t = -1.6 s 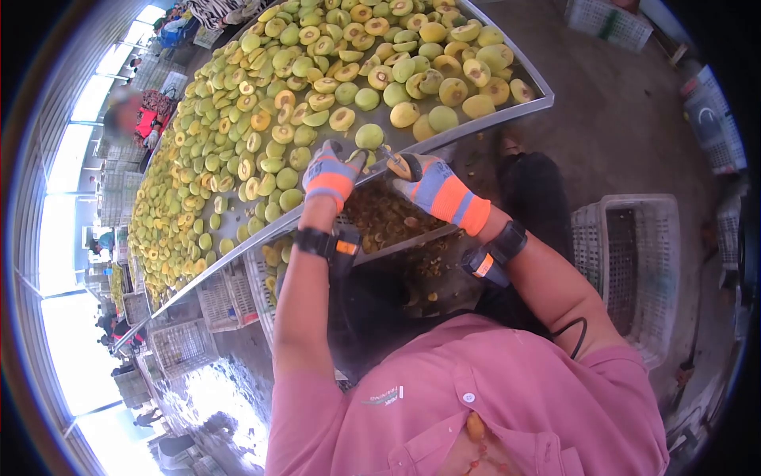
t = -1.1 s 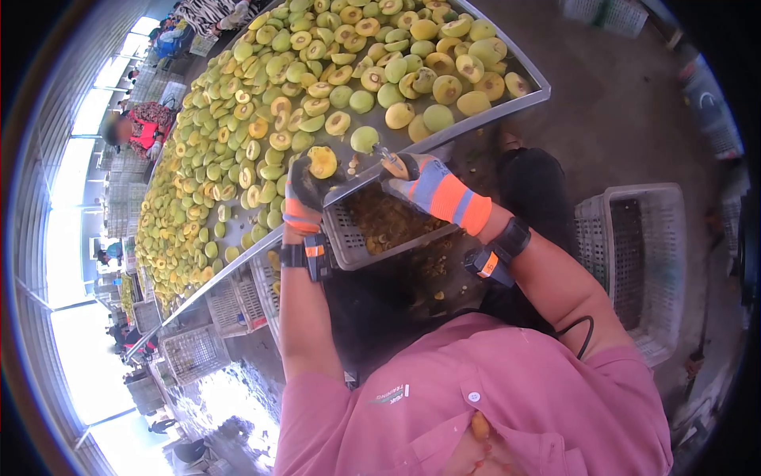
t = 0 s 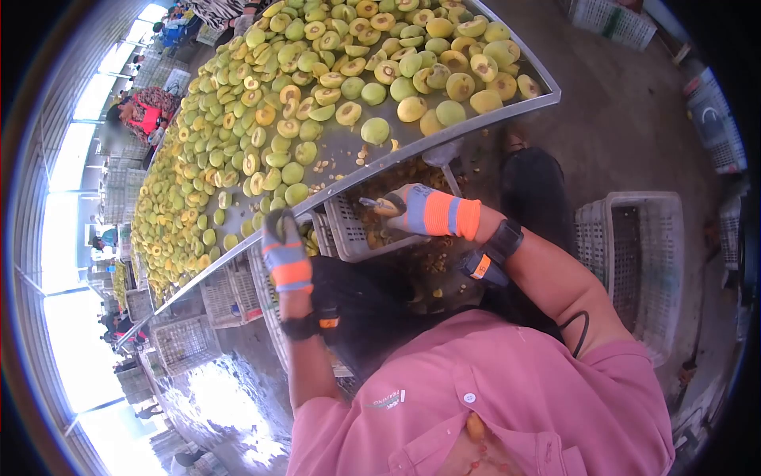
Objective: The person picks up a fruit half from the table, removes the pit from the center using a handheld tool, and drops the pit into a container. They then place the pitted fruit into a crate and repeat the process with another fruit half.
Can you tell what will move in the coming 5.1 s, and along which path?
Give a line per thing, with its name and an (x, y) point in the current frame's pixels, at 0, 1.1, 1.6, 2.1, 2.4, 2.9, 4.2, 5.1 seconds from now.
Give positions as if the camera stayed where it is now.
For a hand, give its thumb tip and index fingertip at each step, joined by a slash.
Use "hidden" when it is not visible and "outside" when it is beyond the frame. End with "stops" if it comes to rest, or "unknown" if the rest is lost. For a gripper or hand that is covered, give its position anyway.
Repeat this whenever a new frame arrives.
pitting knife with wooden handle: (380, 206) (393, 165) (387, 179) (391, 185) (389, 188) (383, 208) (395, 167) (398, 173)
yellow-green fruit half: hidden (355, 152) (365, 176) (372, 179) (379, 178) (353, 210) hidden hidden
green fruit half: (375, 131) (375, 131) (375, 131) (375, 131) (375, 131) (375, 131) (375, 163) hidden
left hand: (290, 218)/(285, 213) (355, 142)/(349, 132) (345, 159)/(362, 154) (367, 164)/(371, 154) (371, 162)/(381, 162) (343, 190)/(341, 183) (358, 147)/(373, 143) (305, 179)/(301, 176)
right hand: (391, 226)/(393, 219) (387, 186)/(385, 174) (387, 199)/(383, 188) (386, 201)/(385, 193) (390, 210)/(390, 203) (387, 224)/(387, 234) (388, 186)/(390, 178) (390, 190)/(391, 182)

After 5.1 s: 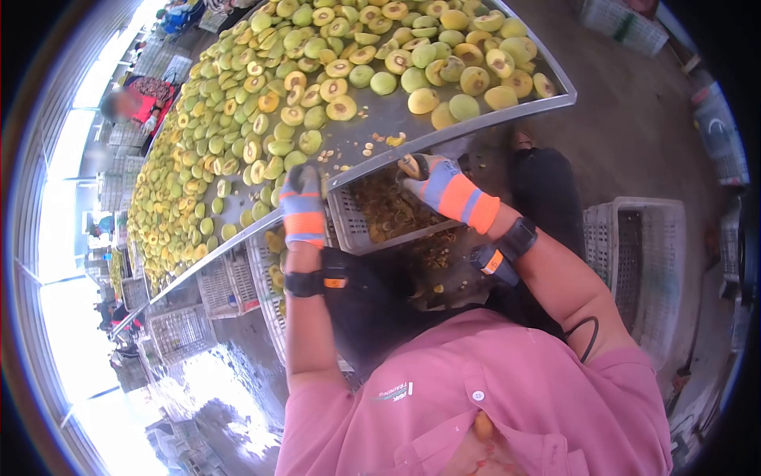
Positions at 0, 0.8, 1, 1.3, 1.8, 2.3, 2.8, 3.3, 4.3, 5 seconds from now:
pitting knife with wooden handle: (409, 167) (393, 184) (390, 188) (392, 190) (383, 197) (391, 195) (387, 205) (381, 184) (349, 177) (346, 182)
yellow-fleshed fruit half: hidden hidden hidden hidden hidden hidden hidden hidden (327, 196) (344, 200)
left hand: (311, 170)/(306, 166) (292, 148)/(263, 136) (286, 155)/(253, 144) (257, 173)/(236, 167) (274, 166)/(254, 154) (272, 100)/(252, 89) (309, 102)/(300, 78) (257, 129)/(272, 125) (295, 185)/(321, 174) (352, 199)/(330, 171)
right hand: (400, 184)/(401, 175) (392, 202)/(399, 192) (389, 205)/(399, 196) (391, 208)/(404, 200) (384, 213)/(392, 200) (388, 209)/(397, 197) (386, 218)/(393, 206) (376, 201)/(375, 189) (340, 195)/(345, 190) (347, 195)/(342, 179)

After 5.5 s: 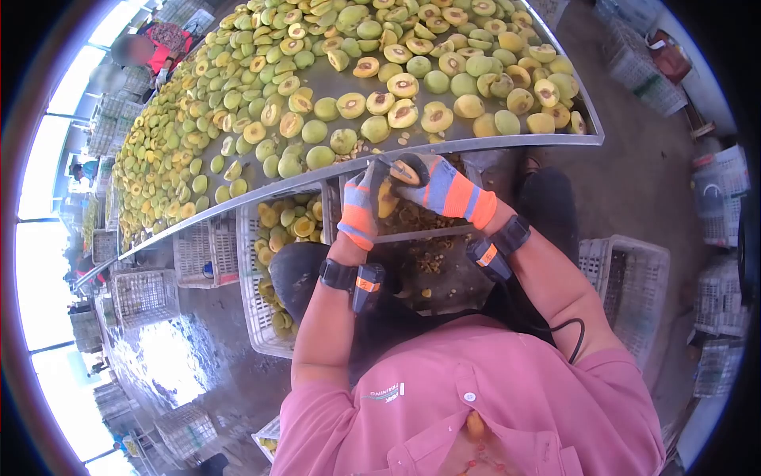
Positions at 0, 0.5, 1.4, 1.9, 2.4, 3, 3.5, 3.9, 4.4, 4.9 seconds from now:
pitting knife with wooden handle: (402, 171) (417, 175) (406, 186) (409, 192) (413, 193) (412, 201) (419, 199) (428, 237) (423, 214) (416, 210)
yellow-fleshed fruit half: (386, 196) (371, 178) (385, 175) (382, 177) (389, 175) (393, 180) (399, 181) (405, 222) (354, 220) hidden
fruit pit: hidden (375, 178) hidden hidden hidden hidden hidden hidden (413, 199) hidden
left hand: (394, 189)/(388, 163) (357, 155)/(370, 152) (390, 163)/(392, 157) (392, 171)/(390, 161) (404, 178)/(402, 164) (403, 175)/(403, 168) (411, 180)/(412, 167) (413, 217)/(426, 207) (354, 214)/(348, 199) (279, 204)/(288, 201)
right hand: (395, 190)/(391, 173) (404, 198)/(401, 184) (402, 205)/(394, 193) (406, 211)/(400, 201) (403, 212)/(399, 207) (404, 223)/(410, 229) (421, 210)/(416, 225) (428, 261)/(422, 263) (425, 234)/(418, 240) (408, 225)/(408, 225)

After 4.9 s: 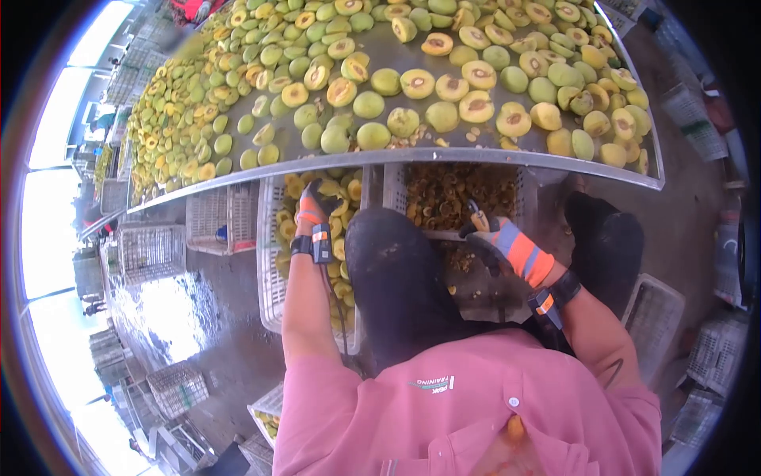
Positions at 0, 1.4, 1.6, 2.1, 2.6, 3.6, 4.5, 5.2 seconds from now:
pitting knife with wooden handle: (478, 219) (471, 227) (467, 230) (463, 238) (500, 195) (512, 180) (509, 182) (467, 195)
left hand: (312, 179)/(323, 175) (379, 51)/(367, 21) (382, 47)/(367, 15) (316, 92)/(289, 78) (390, 52)/(396, 55) (342, 73)/(341, 68) (377, 42)/(365, 32) (361, 215)/(346, 160)
right hand: (468, 235)/(465, 234) (468, 245)/(465, 236) (466, 250)/(463, 241) (462, 258)/(473, 260) (490, 216)/(483, 206) (505, 197)/(500, 184) (504, 201)/(498, 190) (428, 232)/(421, 239)

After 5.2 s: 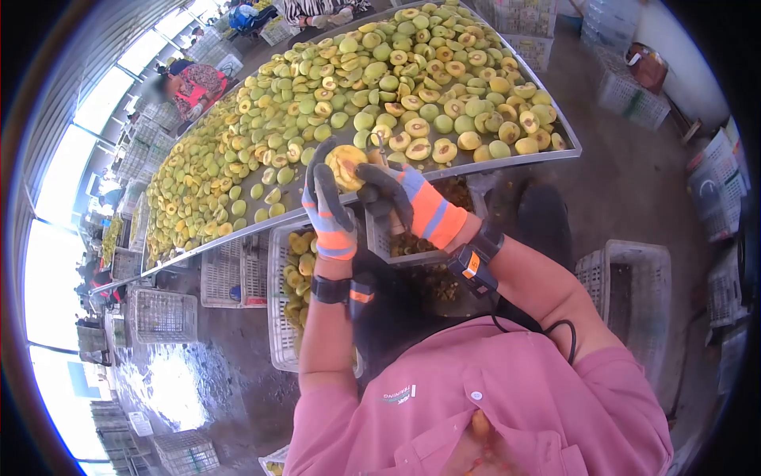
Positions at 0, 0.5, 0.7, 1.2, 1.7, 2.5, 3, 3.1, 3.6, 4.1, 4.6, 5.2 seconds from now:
pitting knife with wooden handle: (377, 157) (368, 186) (364, 195) (372, 190) (382, 196) (394, 217) (408, 209) (405, 209) (403, 206) (391, 203) (418, 200) (444, 203)
yellow-fleshed fruit half: (346, 167) (318, 203) (323, 202) (346, 203) (342, 218) (366, 213) (385, 199) (386, 197) (376, 200) (378, 198) (402, 193) (431, 184)
left hand: (334, 176)/(326, 153) (312, 202)/(288, 184) (319, 198)/(286, 182) (324, 214)/(332, 184) (317, 213)/(331, 198) (358, 220)/(359, 192) (381, 200)/(384, 180) (386, 198)/(389, 182) (380, 194)/(381, 181) (382, 188)/(386, 183) (407, 185)/(412, 183) (439, 181)/(440, 175)
right hand: (362, 174)/(364, 187) (367, 218)/(376, 202) (360, 224)/(369, 213) (360, 210)/(372, 227) (375, 221)/(380, 208) (397, 253)/(379, 245) (404, 229)/(412, 235) (401, 234)/(409, 240) (402, 228)/(404, 230) (395, 221)/(401, 228) (419, 218)/(426, 226) (435, 224)/(434, 222)

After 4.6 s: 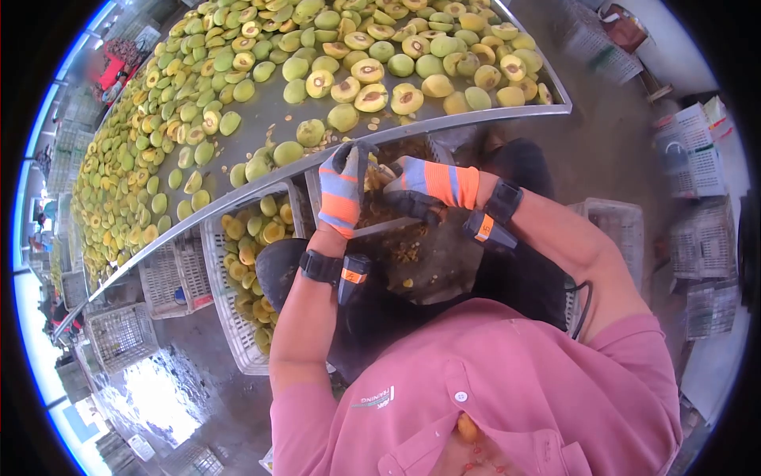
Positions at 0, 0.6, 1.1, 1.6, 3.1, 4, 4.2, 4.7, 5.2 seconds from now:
pitting knife with wooden handle: (384, 174) (412, 167) (420, 163) (427, 162) (452, 148) (454, 143) (447, 151) (428, 172) hidden
yellow-fleshed fruit half: (360, 165) (398, 148) (405, 147) (407, 146) (440, 129) (428, 129) (419, 142) hidden hidden
left hand: (368, 153)/(373, 149) (408, 143)/(409, 135) (419, 143)/(418, 134) (422, 141)/(422, 135) (452, 130)/(446, 113) (439, 127)/(430, 109) (437, 141)/(431, 131) (422, 135)/(408, 141) (404, 176)/(393, 168)
right hand: (389, 200)/(399, 208) (403, 196)/(401, 192) (429, 197)/(424, 191) (431, 189)/(431, 193) (446, 165)/(440, 167) (431, 178)/(416, 167) (433, 178)/(421, 173) (413, 188)/(410, 181) (415, 206)/(415, 216)

